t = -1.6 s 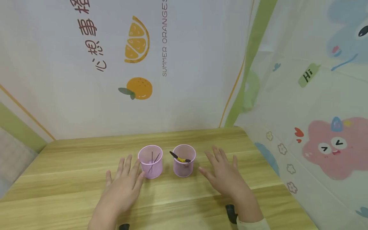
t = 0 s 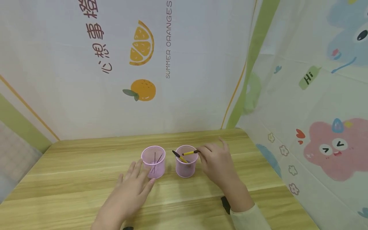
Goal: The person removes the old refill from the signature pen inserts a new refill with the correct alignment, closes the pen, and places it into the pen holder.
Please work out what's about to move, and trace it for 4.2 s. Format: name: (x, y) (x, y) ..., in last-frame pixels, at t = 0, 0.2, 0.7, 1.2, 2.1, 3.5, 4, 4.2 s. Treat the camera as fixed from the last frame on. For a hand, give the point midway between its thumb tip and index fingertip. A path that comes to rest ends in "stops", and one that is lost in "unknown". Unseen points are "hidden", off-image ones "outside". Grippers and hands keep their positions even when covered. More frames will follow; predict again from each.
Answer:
black pen grip section: (197, 151) (201, 149) (196, 169) (195, 183) (195, 187) (192, 190) stops
yellow pen barrel: (188, 153) (189, 151) (181, 171) (178, 185) (179, 186) (177, 191) stops
left hand: (150, 173) (158, 175) (172, 178) (174, 188) (175, 189) (172, 192) (171, 195) (170, 195)
right hand: (195, 152) (199, 151) (192, 171) (190, 186) (187, 188) (190, 193) stops

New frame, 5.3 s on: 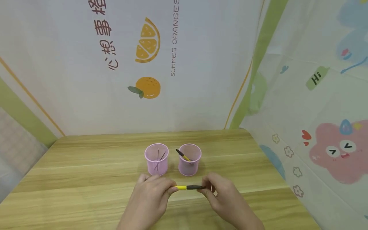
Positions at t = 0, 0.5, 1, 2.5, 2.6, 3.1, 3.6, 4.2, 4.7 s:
black pen grip section: (195, 187) (193, 186) (196, 189) (199, 187) (198, 186) (200, 188) (200, 196) (203, 200) (203, 195)
yellow pen barrel: (180, 187) (179, 186) (182, 187) (183, 186) (182, 185) (181, 187) (182, 190) (173, 187) (172, 184)
left hand: (174, 188) (173, 188) (178, 188) (179, 186) (178, 186) (174, 189) (176, 189) (166, 187) (165, 189)
right hand: (198, 192) (195, 186) (197, 191) (193, 191) (192, 191) (193, 191) (188, 196) (193, 198) (195, 193)

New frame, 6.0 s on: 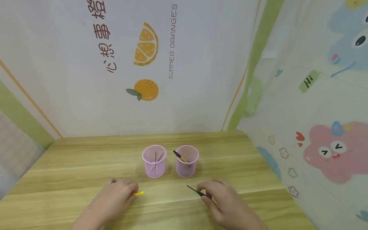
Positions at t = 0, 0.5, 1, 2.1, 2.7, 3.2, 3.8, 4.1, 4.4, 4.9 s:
black pen grip section: (204, 195) (201, 197) (200, 198) (195, 211) (196, 211) (196, 211) (201, 200) (200, 198) (204, 194) (202, 195)
yellow pen barrel: (138, 194) (134, 200) (135, 201) (127, 198) stops
thin black pen refill: (193, 189) (189, 191) (189, 192) hidden hidden (182, 203) (184, 192) (183, 191) (180, 185) (181, 188)
left hand: (133, 200) (128, 206) (132, 204) (182, 195) (174, 203) (165, 200) (162, 192) (161, 191) (159, 189) (166, 191)
right hand: (197, 196) (194, 197) (194, 198) (190, 212) (186, 211) (187, 210) (195, 201) (193, 200) stops

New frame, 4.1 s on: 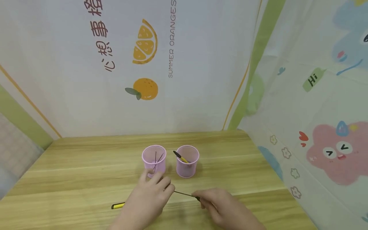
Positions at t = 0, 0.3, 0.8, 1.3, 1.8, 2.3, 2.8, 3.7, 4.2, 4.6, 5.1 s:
black pen grip section: (200, 200) (204, 195) (203, 197) (203, 197) (203, 198) (202, 199) (198, 200) (199, 192) (198, 201) (192, 211) (189, 210)
thin black pen refill: (183, 194) (180, 187) (182, 190) (183, 187) (182, 187) (178, 188) stops
thin black pen refill: (158, 162) (158, 162) (158, 162) (158, 162) (158, 162) hidden hidden hidden (190, 201) (182, 206) (178, 207)
left hand: (161, 192) (159, 190) (166, 192) (168, 189) (168, 188) (160, 154) (159, 157) (163, 151) (179, 204) (178, 206) (174, 208)
right hand: (194, 202) (198, 198) (196, 200) (197, 201) (197, 201) (195, 202) (192, 203) (192, 195) (191, 206) (186, 213) (182, 214)

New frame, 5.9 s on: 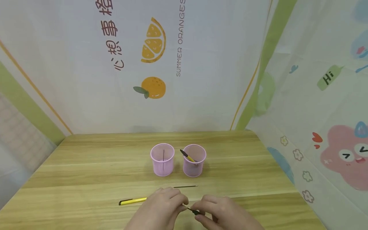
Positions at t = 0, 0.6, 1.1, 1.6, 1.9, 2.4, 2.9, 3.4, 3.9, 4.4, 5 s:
black pen grip section: (198, 213) (196, 221) (194, 216) (198, 212) (197, 212) (197, 213) (202, 209) (200, 211) (198, 219) stops
yellow pen barrel: (133, 201) (133, 201) (133, 201) (133, 201) (133, 201) (133, 201) (143, 200) (164, 200) (166, 210) (170, 209) (182, 219)
thin black pen refill: (187, 207) (185, 216) (185, 210) (185, 204) (185, 205) (185, 208) (191, 204) (187, 206) (185, 213) (185, 213) hidden
left hand: (185, 206) (186, 214) (189, 205) (182, 199) (174, 201) (170, 202) (137, 199) (161, 204) (166, 208) (169, 209) (181, 217)
right hand: (190, 215) (189, 223) (185, 219) (190, 215) (189, 214) (188, 215) (194, 211) (191, 213) (188, 221) stops

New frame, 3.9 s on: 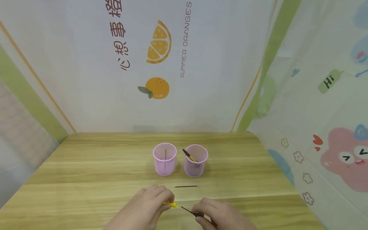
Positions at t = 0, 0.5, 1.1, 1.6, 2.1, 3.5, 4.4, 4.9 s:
black pen grip section: (201, 216) (201, 216) (201, 215) (199, 210) (196, 207) (197, 206) (197, 207) (201, 211)
yellow pen barrel: (171, 204) (174, 204) (186, 213) (185, 209) (182, 207) (181, 206) (182, 205) (188, 210)
left hand: (169, 205) (172, 206) (183, 215) (182, 212) (181, 210) (181, 209) (182, 211) (186, 217)
right hand: (190, 217) (190, 217) (190, 218) (194, 211) (201, 208) (199, 207) (200, 210) (208, 210)

